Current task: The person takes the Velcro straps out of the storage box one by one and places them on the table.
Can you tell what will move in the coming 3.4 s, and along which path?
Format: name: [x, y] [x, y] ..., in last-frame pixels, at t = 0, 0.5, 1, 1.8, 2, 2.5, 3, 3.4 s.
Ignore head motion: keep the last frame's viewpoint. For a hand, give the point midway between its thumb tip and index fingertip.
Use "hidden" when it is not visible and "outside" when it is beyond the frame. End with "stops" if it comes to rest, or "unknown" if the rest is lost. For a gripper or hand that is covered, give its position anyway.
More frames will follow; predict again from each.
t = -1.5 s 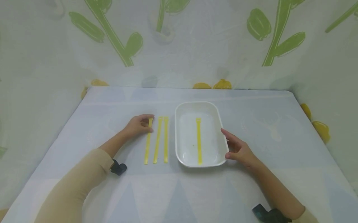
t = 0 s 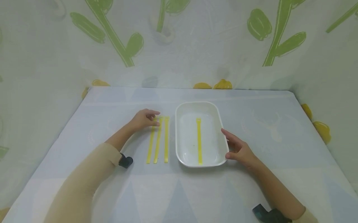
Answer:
yellow Velcro strap: [200, 141] [200, 141] [200, 141] [200, 141] [200, 141] [200, 141] [209, 139] [208, 137]
left hand: [158, 120] [171, 109] [187, 103] [202, 115] [200, 120] [199, 123] [202, 121] [207, 118]

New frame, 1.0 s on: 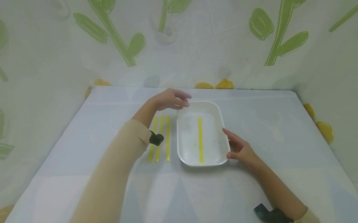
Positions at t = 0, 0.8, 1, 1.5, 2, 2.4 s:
yellow Velcro strap: [201, 140] [201, 140] [201, 140] [201, 140] [210, 139] [209, 137]
left hand: [188, 103] [203, 115] [201, 120] [200, 123] [204, 121] [209, 117]

